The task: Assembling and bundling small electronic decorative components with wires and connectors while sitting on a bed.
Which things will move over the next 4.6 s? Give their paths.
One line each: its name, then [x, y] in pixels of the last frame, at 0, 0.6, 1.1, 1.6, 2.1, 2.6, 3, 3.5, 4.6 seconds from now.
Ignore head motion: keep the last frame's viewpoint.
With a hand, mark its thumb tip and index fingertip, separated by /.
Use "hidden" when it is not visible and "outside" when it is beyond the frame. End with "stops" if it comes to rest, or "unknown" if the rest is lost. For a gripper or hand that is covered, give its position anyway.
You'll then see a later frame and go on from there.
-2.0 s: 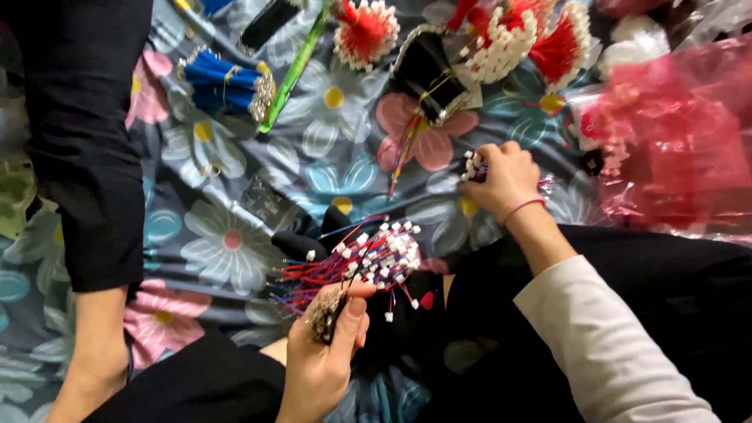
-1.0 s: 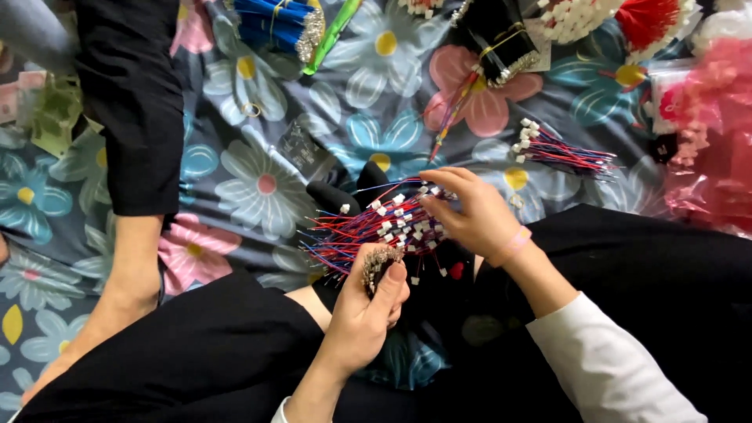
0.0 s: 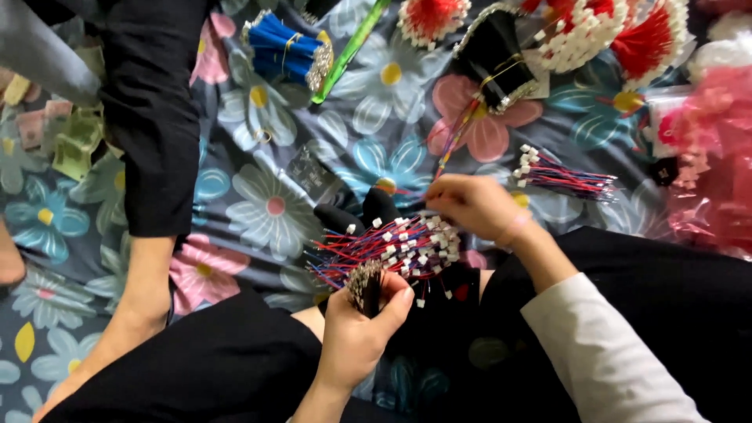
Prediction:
bunch of black wires with metal terminals: [365, 287] [367, 262] [382, 261] [361, 247] [307, 242] [318, 251] [344, 259] [361, 266] [338, 247]
loose bunch of colored wires with white connectors: [421, 196] [423, 243] [423, 248] [408, 246] [433, 194] [423, 223] [447, 271] [451, 275] [393, 245]
left hand: [406, 292]/[406, 296] [406, 262]/[406, 272] [406, 261]/[404, 270] [395, 245]/[390, 289] [332, 234]/[332, 256] [365, 252]/[358, 249] [365, 257]/[355, 265] [364, 267]/[355, 272] [369, 255]/[356, 265]
right hand: [428, 206]/[428, 203] [433, 243]/[422, 235] [437, 241]/[419, 238] [420, 245]/[412, 242] [427, 196]/[428, 186] [383, 227]/[376, 216] [400, 236]/[384, 235] [399, 236]/[383, 238] [395, 239]/[377, 234]

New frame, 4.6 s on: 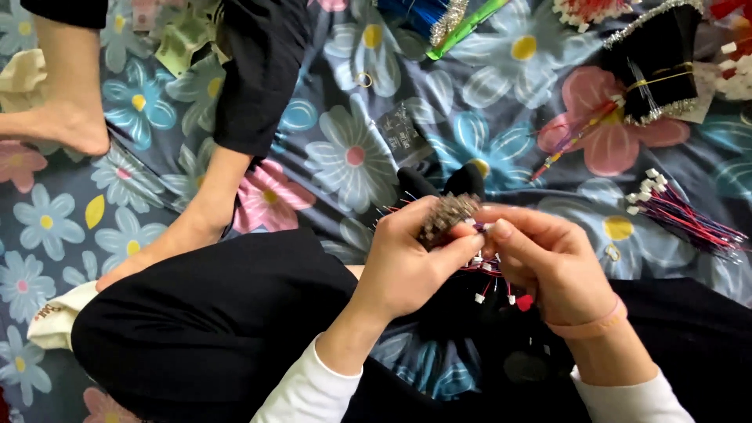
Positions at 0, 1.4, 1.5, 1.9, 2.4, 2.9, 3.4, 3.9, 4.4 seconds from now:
bunch of black wires with metal terminals: [445, 220] [470, 214] [468, 221] [481, 227] [491, 236] [476, 223] [454, 202] [466, 221] [477, 225]
loose bunch of colored wires with white connectors: [493, 235] [583, 218] [591, 223] [578, 231] [574, 236] [582, 242] [588, 235] [674, 228] [588, 240]
left hand: [475, 238]/[460, 244] [489, 217]/[488, 229] [496, 236]/[489, 235] [507, 245]/[501, 247] [500, 247]/[472, 262] [498, 241]/[492, 244] [486, 216]/[499, 232] [486, 234]/[488, 219] [487, 237]/[480, 230]
right hand: [500, 229]/[478, 218] [532, 218]/[530, 209] [534, 223]/[539, 225] [528, 238]/[520, 222] [521, 241]/[518, 229] [520, 236]/[515, 226] [550, 212]/[521, 215] [663, 181]/[624, 167] [546, 227]/[534, 219]

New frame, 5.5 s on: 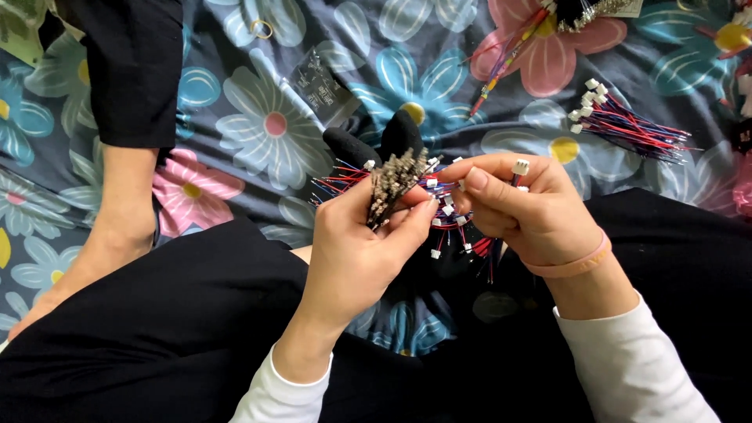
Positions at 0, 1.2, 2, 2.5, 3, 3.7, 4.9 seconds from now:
bunch of black wires with metal terminals: [394, 187] [400, 180] [346, 173] [400, 188] [416, 187] [424, 186] [382, 178]
loose bunch of colored wires with white connectors: [516, 181] [498, 192] [575, 207] [517, 189] [516, 184] [507, 190] [487, 200]
left hand: [430, 206]/[422, 205] [433, 193]/[428, 202] [393, 180]/[390, 186] [433, 204]/[433, 205] [441, 206]/[431, 218] [439, 197]/[428, 215] [417, 197]/[415, 193]
right hand: [473, 178]/[443, 176] [447, 182]/[428, 183] [461, 193]/[465, 183] [458, 188]/[450, 181] [476, 188]/[451, 181] [460, 190]/[456, 203] [443, 200]/[443, 195]

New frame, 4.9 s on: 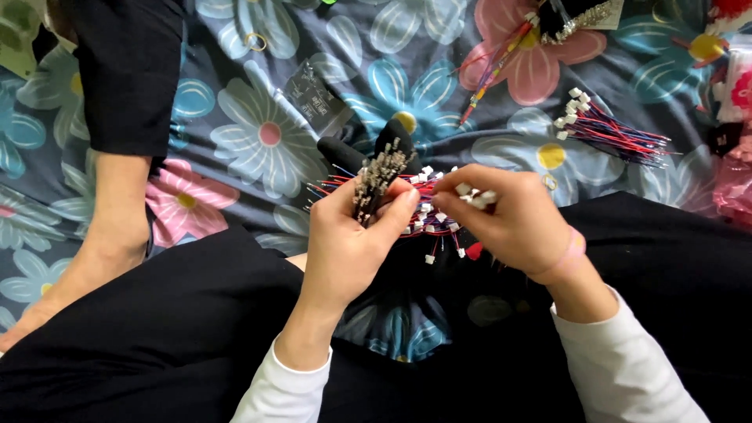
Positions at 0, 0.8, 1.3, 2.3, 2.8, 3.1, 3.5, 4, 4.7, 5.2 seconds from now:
bunch of black wires with metal terminals: [377, 180] [404, 201] [346, 173] [358, 181] [398, 205] [403, 206] [410, 206] [385, 183] [318, 13] [310, 40]
loose bunch of colored wires with white connectors: [478, 200] [488, 200] [542, 189] [535, 165] [528, 192] [531, 191] [523, 195] [554, 168] [529, 137] [503, 141]
left hand: [411, 197]/[409, 193] [423, 208]/[413, 227] [374, 168]/[399, 171] [399, 191]/[398, 201] [436, 206]/[423, 219] [432, 209]/[422, 217] [424, 209]/[410, 228] [416, 181]/[437, 183] outside outside
right hand: [436, 201]/[436, 196] [445, 193]/[442, 207] [522, 142]/[528, 166] [494, 175]/[491, 171] [468, 197]/[454, 183] [474, 198]/[456, 184] [457, 198]/[449, 191] [514, 130]/[505, 155] [480, 146]/[485, 134] [454, 149]/[456, 144]

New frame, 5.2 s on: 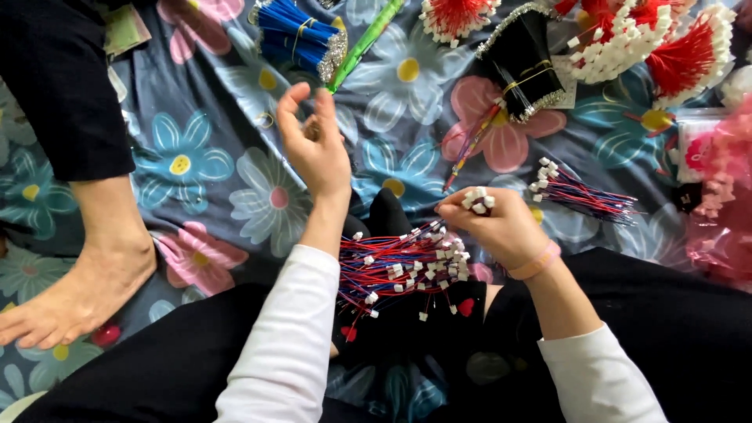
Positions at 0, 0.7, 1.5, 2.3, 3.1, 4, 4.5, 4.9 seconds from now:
bunch of black wires with metal terminals: [311, 129] [412, 196] [387, 216] [403, 241] [399, 230] [357, 220] [365, 227] [382, 228]
loose bunch of colored wires with white connectors: [478, 203] [447, 244] [500, 227] [504, 229] [496, 234] [541, 197] [461, 210] [483, 213]
left hand: [322, 93]/[304, 87] [451, 206]/[379, 129] [398, 231]/[405, 220] [421, 250]/[418, 263] [420, 247]/[420, 248] [376, 229]/[391, 219] [392, 244]/[395, 241] [414, 243]/[409, 250]
right hand: [437, 211]/[438, 206] [417, 262]/[439, 271] [451, 236]/[444, 228] [460, 233]/[451, 226] [445, 233]/[434, 225] [511, 183]/[535, 184] [430, 225]/[430, 215] [436, 230]/[436, 223]

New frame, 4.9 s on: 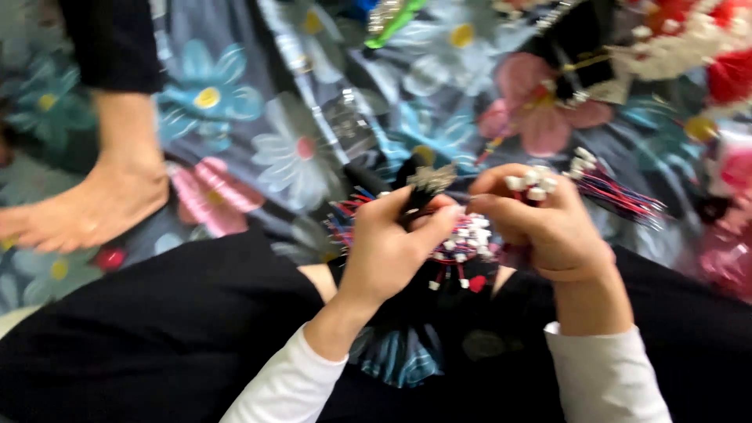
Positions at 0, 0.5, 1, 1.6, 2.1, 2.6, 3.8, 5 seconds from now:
bunch of black wires with metal terminals: [424, 192] [428, 199] [441, 209] [440, 206] [438, 200] [399, 178] [457, 218] [389, 166]
loose bunch of colored wires with white connectors: [530, 192] [535, 199] [532, 201] [527, 203] [524, 204] [608, 198] [568, 222] [630, 202]
left hand: [456, 212]/[449, 217] [452, 211]/[418, 240] [452, 224]/[421, 242] [451, 217]/[422, 238] [453, 207]/[438, 231] [430, 179]/[447, 180] [481, 232]/[451, 251] [412, 174]/[421, 161]
right hand: [476, 202]/[477, 196] [484, 206]/[472, 195] [482, 208]/[471, 195] [473, 209]/[470, 196] [471, 205]/[463, 190] [591, 164]/[596, 164] [505, 229]/[499, 215] [589, 170]/[605, 170]

